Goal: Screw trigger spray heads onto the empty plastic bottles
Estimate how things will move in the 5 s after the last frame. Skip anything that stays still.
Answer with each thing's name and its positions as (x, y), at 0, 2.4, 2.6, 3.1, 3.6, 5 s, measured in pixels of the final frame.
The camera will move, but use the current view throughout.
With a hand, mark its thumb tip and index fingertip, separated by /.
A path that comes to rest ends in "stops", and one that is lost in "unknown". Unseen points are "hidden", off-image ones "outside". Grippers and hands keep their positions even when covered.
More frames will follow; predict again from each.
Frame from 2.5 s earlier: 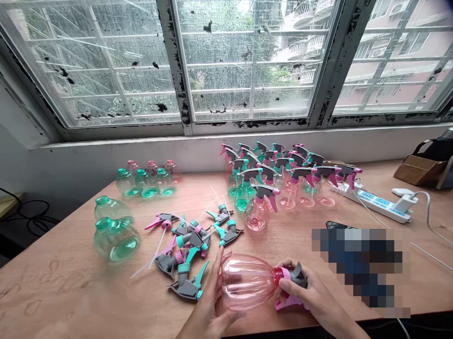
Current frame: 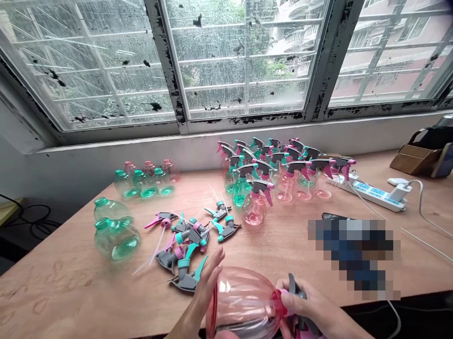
pink spray bottle with grey and pink trigger head: (251, 303) hidden (274, 205) stops
grey and pink trigger spray head: (201, 231) (201, 231) (201, 231) (201, 231) (201, 231) (206, 201)
left hand: outside/(217, 257) (249, 329)/(243, 266) (230, 301)/(228, 257) (175, 165)/(172, 159) (178, 153)/(175, 148) unknown

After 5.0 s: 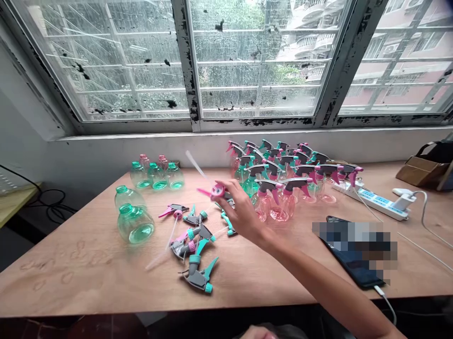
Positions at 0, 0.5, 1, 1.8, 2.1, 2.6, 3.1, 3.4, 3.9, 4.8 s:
clear pink plastic bottle: hidden (244, 266) (246, 252) (252, 253) (253, 254) (254, 259) (253, 262) (252, 264) (250, 261) (251, 259)
grey and pink trigger spray head: (223, 193) (283, 221) (356, 256) (291, 255) (293, 260) (295, 261) stops

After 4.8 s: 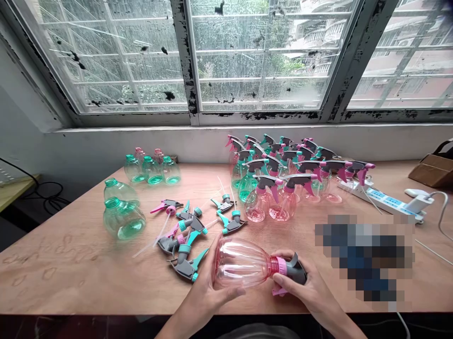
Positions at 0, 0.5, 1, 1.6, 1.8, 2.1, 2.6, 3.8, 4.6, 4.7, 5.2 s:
left hand: (242, 287)/(219, 233) (242, 293)/(220, 233) (242, 289)/(217, 231) (239, 288)/(221, 233) (241, 285)/(221, 233) (242, 293)/(220, 233) (238, 297)/(213, 234) (231, 286)/(221, 236) (234, 294)/(217, 236) stops

